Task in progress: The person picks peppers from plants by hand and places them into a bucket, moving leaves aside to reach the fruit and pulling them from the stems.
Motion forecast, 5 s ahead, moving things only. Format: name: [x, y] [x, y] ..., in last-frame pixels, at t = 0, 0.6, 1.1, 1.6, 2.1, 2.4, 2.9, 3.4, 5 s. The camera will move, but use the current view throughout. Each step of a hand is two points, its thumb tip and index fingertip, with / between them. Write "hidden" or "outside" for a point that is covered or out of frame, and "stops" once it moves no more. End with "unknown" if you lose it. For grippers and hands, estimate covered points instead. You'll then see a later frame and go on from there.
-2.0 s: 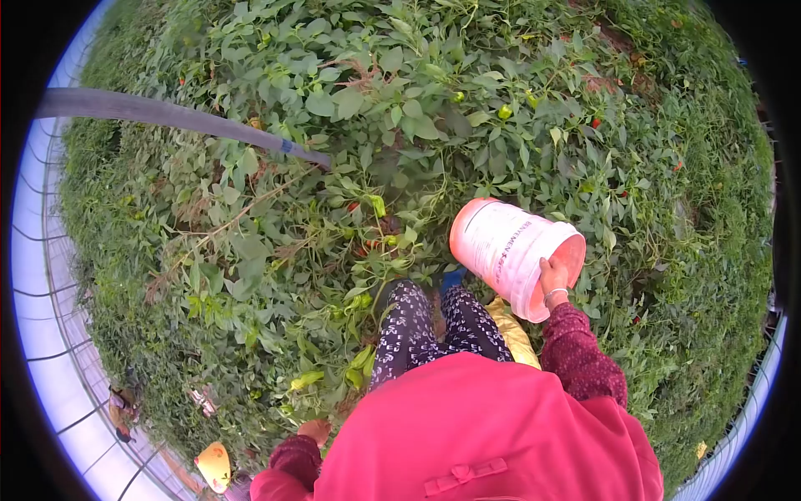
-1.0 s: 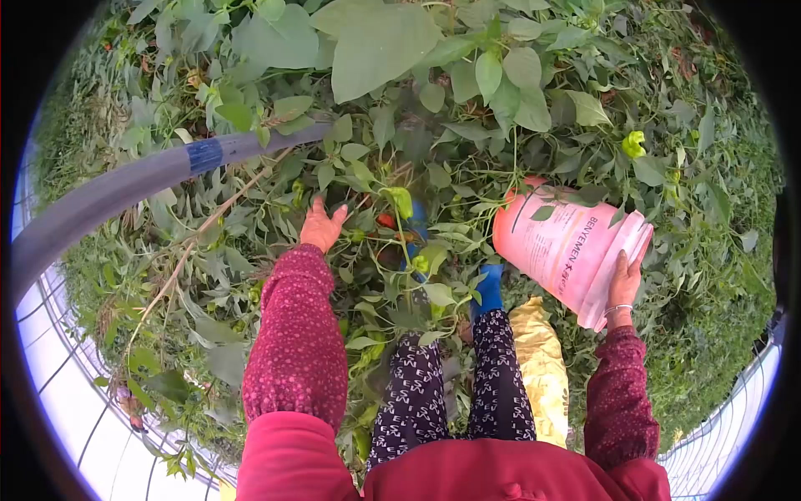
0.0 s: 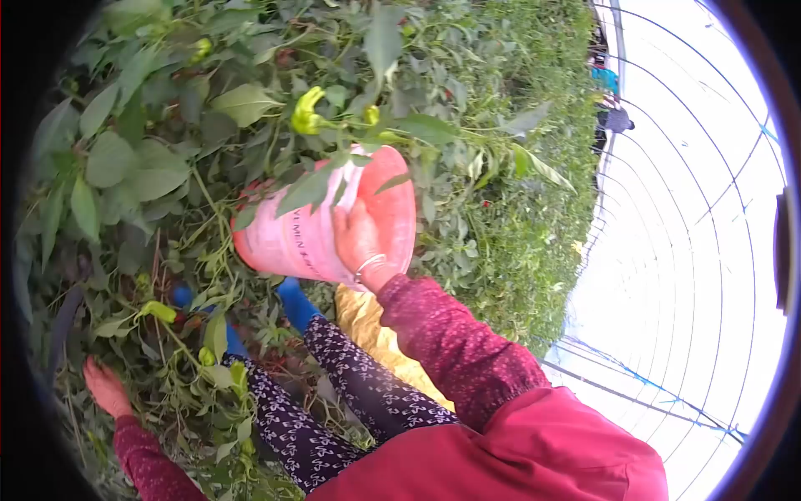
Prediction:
pink plastic bucket: [328, 219] [360, 206] [362, 204] [348, 208] [314, 238] [325, 227] [321, 230] [313, 239] [468, 270]
left hand: [98, 366]/[88, 355] [132, 358]/[120, 345] [154, 378]/[148, 382] [170, 350]/[161, 339] [191, 386]/[183, 375] [176, 399]/[171, 391] [103, 417]/[97, 401] [104, 449]/[91, 435] [499, 377]/[473, 366]
right hand: [337, 208]/[350, 209] [331, 209]/[334, 198] [333, 202]/[338, 198] [333, 198]/[332, 187] [338, 190]/[352, 166] [368, 159]/[366, 144] [356, 170]/[364, 145] [347, 174]/[360, 146] [482, 285]/[469, 279]

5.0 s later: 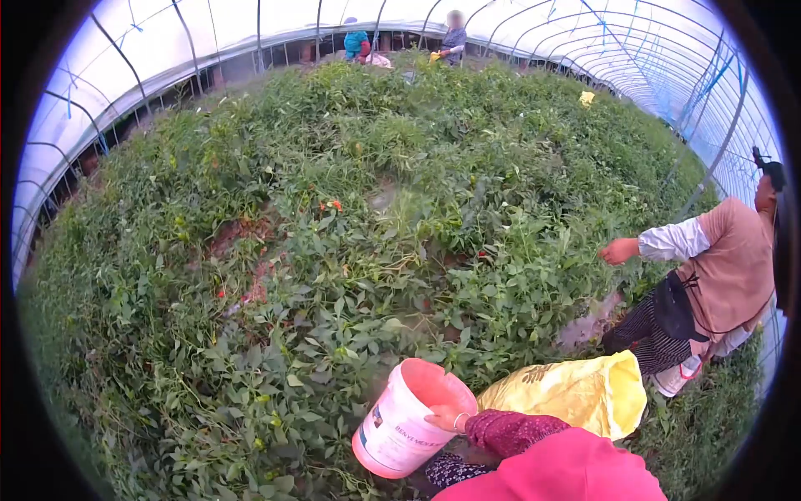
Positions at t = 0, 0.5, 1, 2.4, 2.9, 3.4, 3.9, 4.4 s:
pink plastic bucket: [413, 420] [478, 413] [489, 419] [487, 418] [486, 421] [467, 427] [454, 438] [430, 449]
left hand: [376, 497]/[372, 495] [373, 474]/[368, 470] [376, 474]/[370, 470] [389, 479]/[381, 474] [372, 487]/[363, 482] outside stops
right hand: [429, 417]/[430, 413] [479, 416]/[483, 414] [487, 423]/[492, 422] [480, 427]/[484, 425] [480, 431]/[483, 429] [476, 434]/[481, 431] [473, 434]/[479, 428] [461, 437]/[465, 419]

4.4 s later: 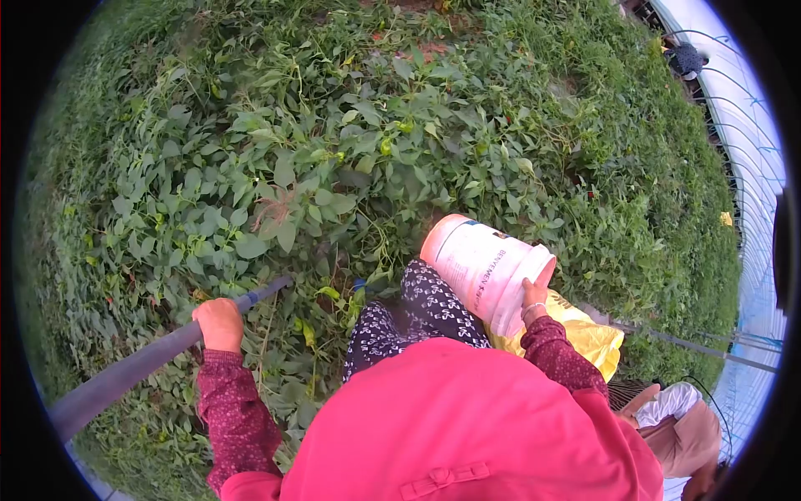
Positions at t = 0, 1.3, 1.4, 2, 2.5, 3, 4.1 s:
pink plastic bucket: [488, 271] [474, 240] [475, 227] [480, 197] [476, 194] [474, 194] [295, 51]
right hand: [524, 280]/[534, 271] [501, 245]/[503, 249] [501, 232]/[502, 236] [500, 198]/[504, 202] [495, 197]/[498, 200] [488, 190]/[493, 193] [346, 24]/[346, 26]

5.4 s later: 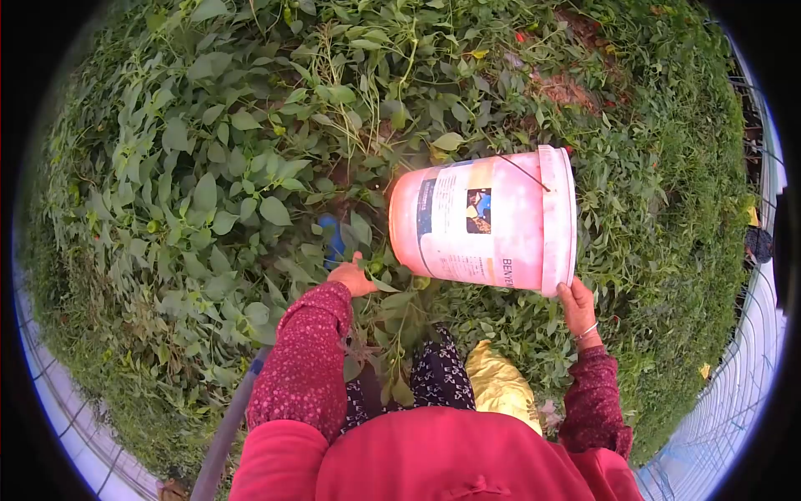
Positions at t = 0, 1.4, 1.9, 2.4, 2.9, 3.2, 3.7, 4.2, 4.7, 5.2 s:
pink plastic bucket: [486, 222] [483, 208] [492, 215] [491, 214] [491, 213] [486, 209] [480, 198] [493, 195] [510, 190] [544, 205]
long green pepper: hidden hidden hidden hidden hidden [373, 206] [378, 234] [384, 272] [393, 323] hidden
left hand: [380, 286]/[363, 258] [363, 204]/[365, 204] [368, 201]/[363, 194] [367, 192]/[367, 191] [368, 181]/[364, 180] [370, 190]/[369, 191] [370, 243]/[365, 243] [403, 295]/[397, 293] [421, 310]/[418, 318] [449, 233]/[446, 229]
right hand: [560, 286]/[558, 281] [529, 270]/[530, 264] [539, 280]/[545, 270] [538, 283]/[547, 270] [540, 280]/[548, 268] [535, 274]/[540, 264] [524, 261]/[525, 256] [521, 262]/[523, 267] stops

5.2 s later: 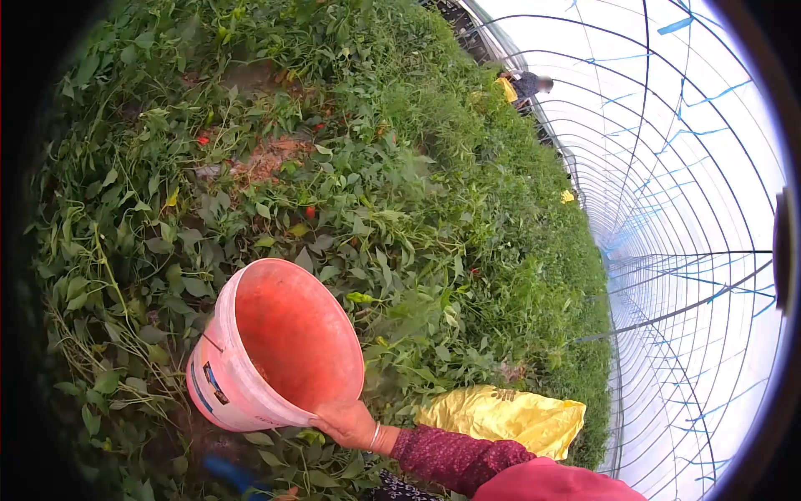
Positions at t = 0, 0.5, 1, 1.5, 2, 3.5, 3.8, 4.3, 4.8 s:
pink plastic bucket: [275, 348] [287, 347] [243, 374] [222, 384] [222, 393] [224, 397] [222, 403] [223, 404] [213, 404]
left hand: [257, 428]/[256, 423] [251, 450]/[246, 445] [181, 486]/[162, 471] [195, 398]/[188, 371] unknown
right hand: [315, 421]/[319, 417] [318, 419]/[321, 416] [304, 413]/[313, 412] [295, 425]/[288, 418] [286, 431]/[288, 430] [287, 426]/[291, 423] [282, 429]/[288, 428] [282, 426]/[285, 420] [263, 430]/[267, 423]

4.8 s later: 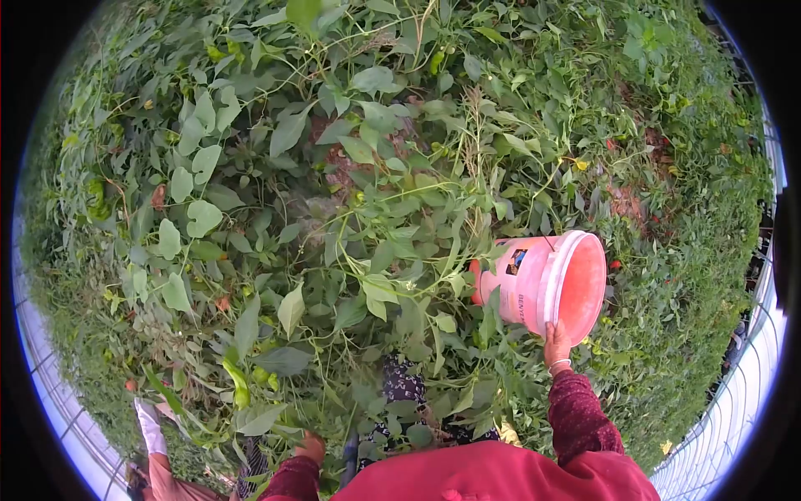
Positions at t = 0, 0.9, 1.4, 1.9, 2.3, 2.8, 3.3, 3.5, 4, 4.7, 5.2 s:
pink plastic bucket: [543, 286] [547, 282] [556, 276] [568, 272] [577, 266] [613, 240] [558, 196] [561, 184] [578, 165] [541, 167] [516, 123]
left hand: [317, 444]/[315, 439] [322, 440]/[310, 431] [321, 428]/[312, 418] [405, 215]/[411, 167] [323, 279]/[316, 248] [339, 326]/[336, 297] [345, 303]/[341, 297] [379, 257]/[376, 254] [329, 153]/[325, 155] [337, 126]/[343, 124] [359, 127]/[359, 137]
right hand: [550, 324]/[552, 324] [548, 322]/[551, 324] [553, 321]/[555, 324] [550, 324]/[553, 324] [554, 317]/[551, 309] [636, 298]/[629, 293] [519, 256]/[523, 248] [547, 250]/[551, 242] [560, 207]/[565, 205] [522, 224]/[531, 207] [462, 166]/[457, 160]

